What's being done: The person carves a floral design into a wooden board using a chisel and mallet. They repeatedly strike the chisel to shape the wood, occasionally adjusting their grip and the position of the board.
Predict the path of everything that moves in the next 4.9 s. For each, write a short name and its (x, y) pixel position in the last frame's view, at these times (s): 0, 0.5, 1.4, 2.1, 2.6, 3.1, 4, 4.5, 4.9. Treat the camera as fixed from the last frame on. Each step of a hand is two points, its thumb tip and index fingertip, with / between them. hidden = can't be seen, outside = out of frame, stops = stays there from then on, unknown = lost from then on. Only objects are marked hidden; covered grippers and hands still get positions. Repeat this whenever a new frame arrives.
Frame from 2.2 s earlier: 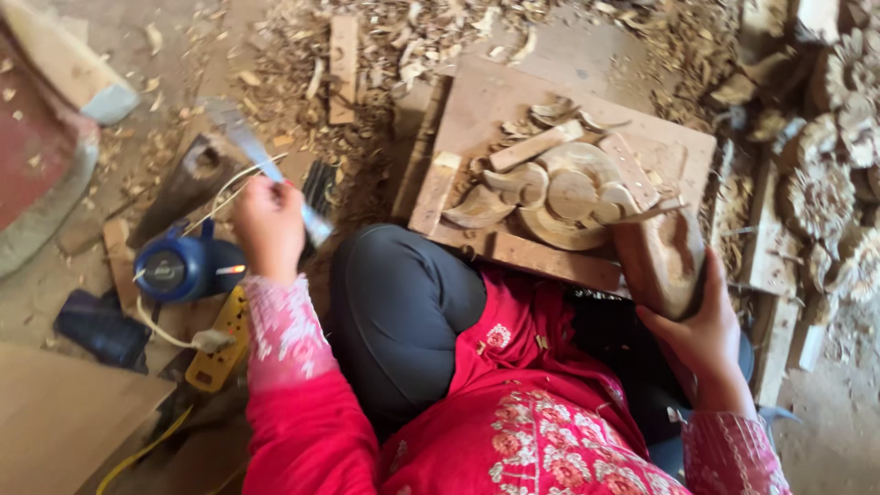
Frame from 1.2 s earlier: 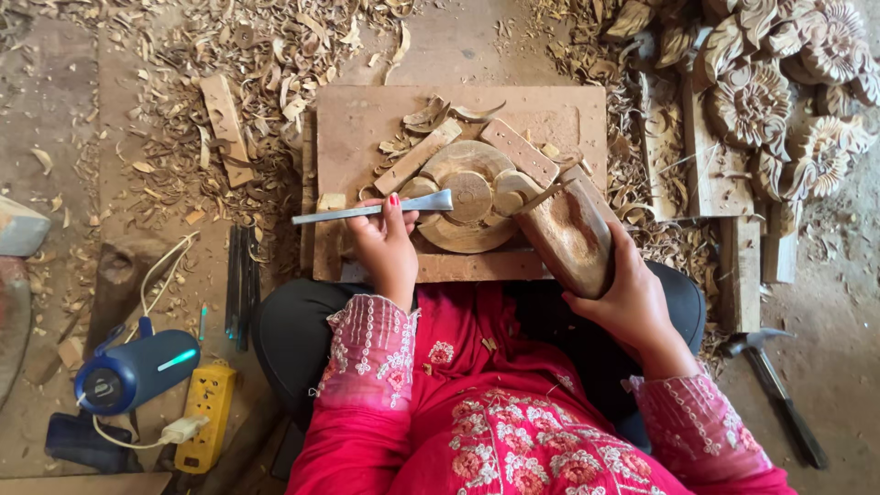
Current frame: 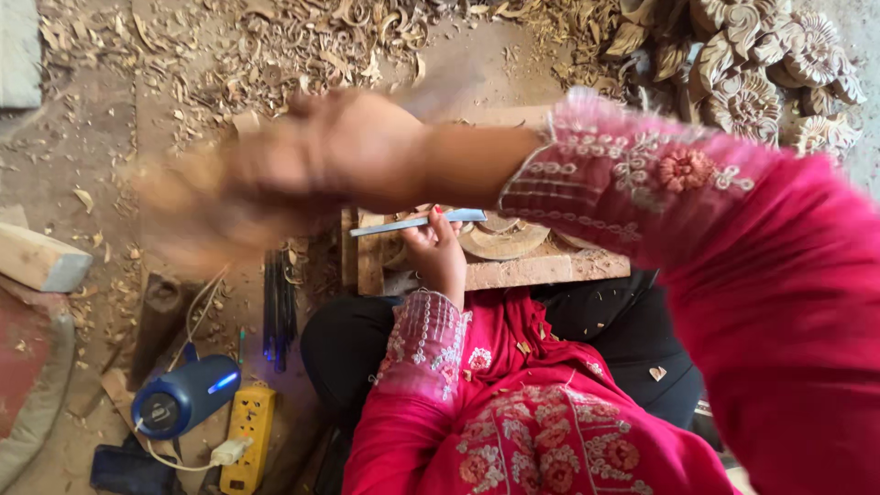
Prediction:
wooden mallet: (234, 193) (283, 188) (571, 188) (584, 205) (496, 39) (538, 106) (604, 213) (631, 225) (699, 208)
wide flared steel chisel: (418, 221) (420, 216) (391, 214) (445, 131) (464, 136) (468, 139) (444, 157) (566, 194) (578, 173)
left hand: (440, 216)/(428, 212) (440, 211)/(426, 207) (417, 201)/(413, 203) (463, 142)/(453, 138) (476, 148)/(465, 141) (481, 156)/(470, 151) (430, 135)/(437, 140) (591, 194)/(594, 185) (611, 157)/(601, 162)
right hand: (341, 214)/(280, 194) (329, 206)/(280, 172) (577, 239)/(589, 156) (597, 250)/(618, 175) (543, 55)/(552, 23) unknown

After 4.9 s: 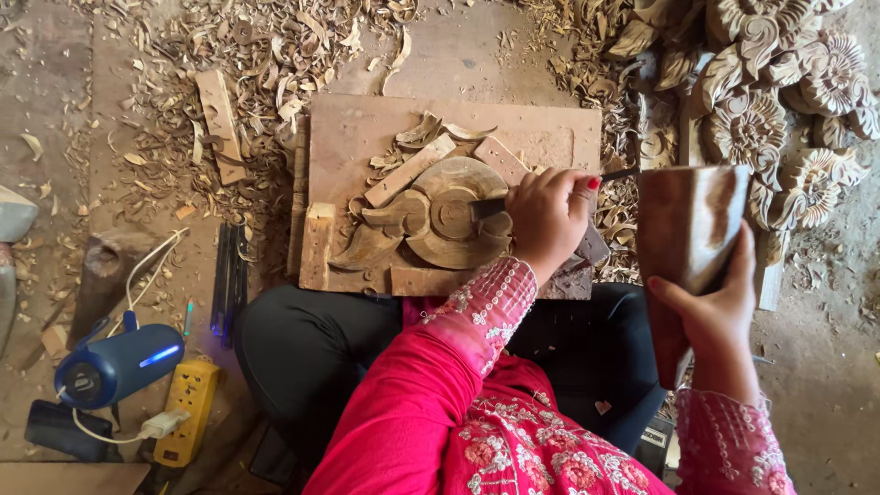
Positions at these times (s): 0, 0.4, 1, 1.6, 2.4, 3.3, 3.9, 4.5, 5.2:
wooden mallet: (685, 245) (778, 158) (785, 168) (736, 239) (676, 140) (776, 161) (758, 332) (613, 341) (606, 357)
wide flared steel chisel: (557, 190) (554, 175) (552, 179) (550, 186) (547, 164) (537, 170) (529, 266) (514, 263) (510, 272)
left hand: (595, 179)/(585, 180) (586, 164)/(578, 168) (588, 164)/(578, 174) (594, 173)/(583, 178) (581, 143)/(571, 153) (576, 151)/(565, 163) (572, 292)/(553, 279) (561, 294)/(543, 284) (557, 302)/(533, 286)
right hand: (653, 281)/(736, 218) (700, 223)/(812, 172) (718, 231)/(828, 190) (696, 281)/(805, 223) (678, 178)/(725, 84) (758, 212)/(785, 132) (743, 371)/(793, 297) (587, 400)/(680, 342) (579, 402)/(679, 348)

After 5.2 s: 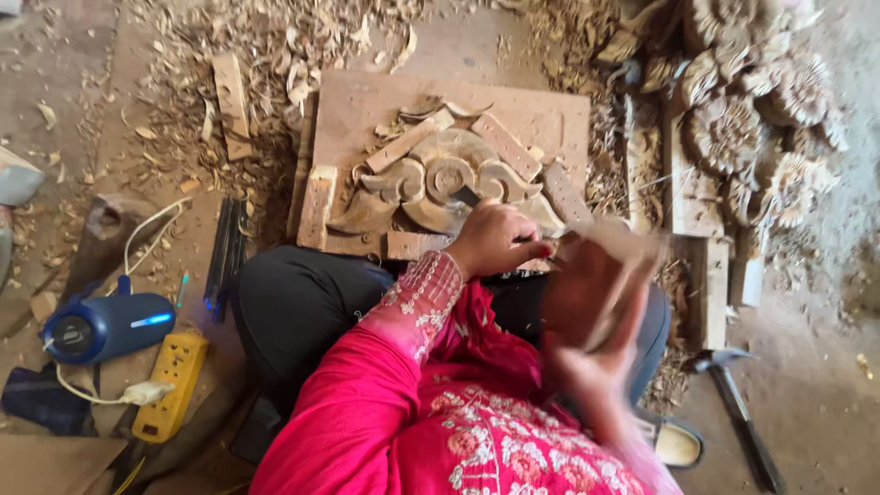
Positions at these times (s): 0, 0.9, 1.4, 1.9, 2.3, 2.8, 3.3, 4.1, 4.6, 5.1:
wooden mallet: (598, 296) (593, 294) (420, 392) (387, 433) (403, 347) (664, 314) (737, 251) (649, 206) (677, 210) (580, 244)
wide flared steel chisel: (506, 228) (441, 260) (432, 261) (427, 257) (427, 247) (503, 239) (533, 188) (533, 179) (497, 153) (421, 183)
left hand: (550, 251)/(527, 244) (459, 285)/(435, 279) (446, 279)/(423, 270) (440, 273)/(419, 265) (436, 261)/(417, 256) (541, 261)/(529, 258) (584, 193)/(559, 198) (583, 175)/(561, 183) (524, 154)/(525, 156) (491, 193)/(460, 159)
right hand: (574, 341)/(667, 282) (566, 339)/(646, 278) (462, 441)/(441, 425) (431, 445)/(400, 412) (444, 424)/(401, 369) (618, 354)/(718, 311) (701, 296)/(807, 247) (649, 243)/(710, 163) (657, 250)/(719, 170) (570, 300)/(616, 228)

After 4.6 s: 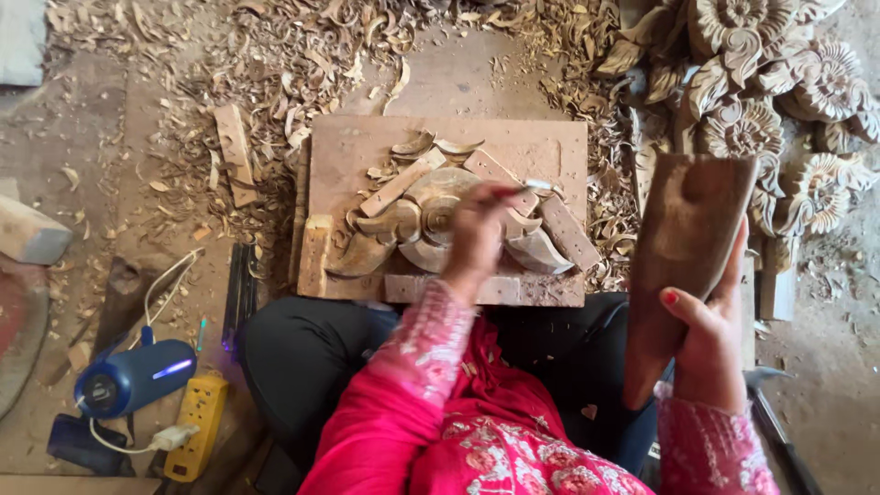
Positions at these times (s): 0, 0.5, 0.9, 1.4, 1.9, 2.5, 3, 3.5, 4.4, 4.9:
wooden mallet: (685, 254) (586, 283) (576, 284) (575, 290) (591, 295) (597, 298) (603, 299) (602, 297) (615, 291) (615, 286)
wide flared steel chisel: (495, 197) (421, 227) (363, 188) (273, 171) (223, 335) hidden hidden hidden hidden hidden
narrow steel chisel: hidden hidden hidden hidden hidden hidden (250, 305) (214, 291) (526, 273) (536, 224)
left hand: (522, 197)/(524, 199) (492, 234)/(459, 201) (411, 176)/(405, 183) (293, 161)/(287, 142) (240, 320)/(229, 304) (250, 301)/(249, 298) (249, 292)/(250, 290) (224, 278)/(223, 278) (544, 289)/(548, 260) (569, 222)/(557, 224)
right hand: (664, 299)/(728, 210) (578, 341)/(623, 266) (564, 343)/(604, 269) (565, 340)/(612, 269) (574, 340)/(630, 270) (586, 341)/(646, 282) (588, 343)/(650, 284) (588, 341)/(649, 280) (589, 335)/(661, 271) (594, 331)/(664, 264)

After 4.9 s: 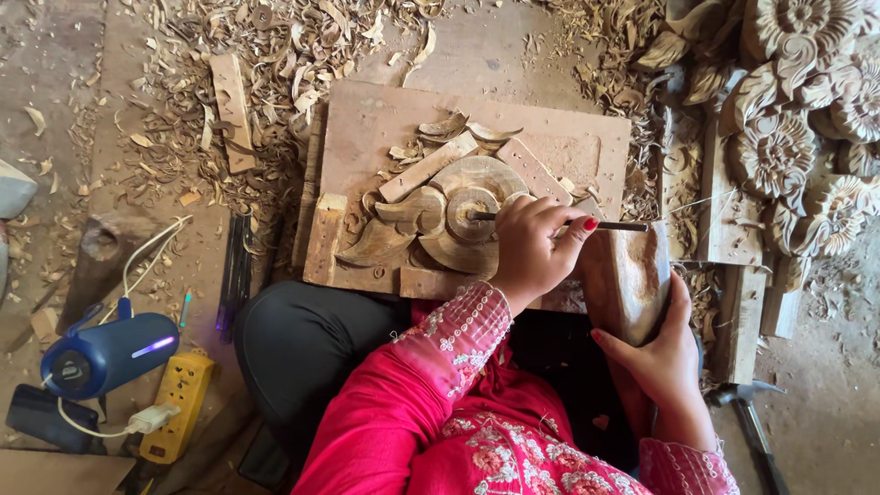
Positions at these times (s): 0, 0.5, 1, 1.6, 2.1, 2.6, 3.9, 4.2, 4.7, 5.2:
wooden mallet: (627, 292) (626, 296) (660, 253) (633, 249) (591, 280) (586, 272) (516, 155) (541, 172) (670, 210) (667, 212)
narrow steel chisel: (558, 221) (552, 219) (527, 220) (512, 225) (442, 200) (404, 197) (450, 203) (466, 213) (443, 191) (472, 154)
left hand: (597, 225)/(580, 223) (588, 220)/(572, 224) (558, 217)/(556, 227) (543, 221)/(542, 230) (452, 212)/(454, 210) (444, 204)/(437, 203) (474, 207)/(465, 204) (480, 213)/(471, 217) (465, 205)/(455, 199) (479, 196)/(472, 188)
right hand: (599, 336)/(681, 275) (603, 339)/(682, 278) (619, 339)/(709, 229) (604, 325)/(677, 203) (579, 333)/(651, 257) (573, 325)/(643, 252) (556, 187)/(524, 140) (583, 203)/(514, 165) (641, 284)/(757, 197) (639, 283)/(752, 208)

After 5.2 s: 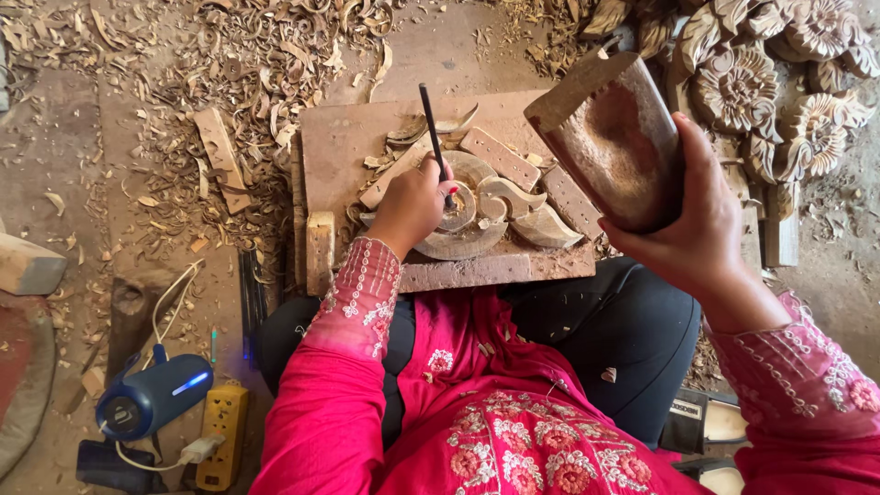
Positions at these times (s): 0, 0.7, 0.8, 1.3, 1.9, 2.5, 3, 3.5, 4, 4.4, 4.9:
wooden mallet: (612, 147) (524, 61) (607, 61) (576, 228) (574, 231) (579, 226) (539, 181) (515, 190) (557, 257) (570, 265) (581, 253)
narrow steel chisel: (436, 144) (450, 177) (450, 170) (422, 287) (454, 265) (448, 252) (406, 223) (364, 194) (321, 165) (122, 300) (252, 325)
left hand: (452, 181)/(444, 176) (459, 191)/(453, 189) (459, 194)/(450, 189) (455, 261)/(442, 256) (463, 230)/(458, 224) (458, 209)/(456, 212) (451, 185)/(450, 181) (464, 186)/(457, 174) (339, 153)/(348, 167) (153, 301)/(160, 299) (271, 318)/(263, 309)
right hand: (608, 221)/(682, 121) (561, 133)/(560, 57) (558, 135)/(589, 41) (584, 281)/(621, 200) (584, 286)/(614, 209) (592, 280)/(625, 195) (569, 212)/(600, 184) (561, 228)/(539, 186) (567, 310)/(601, 228) (567, 319)/(610, 238) (578, 301)/(624, 231)

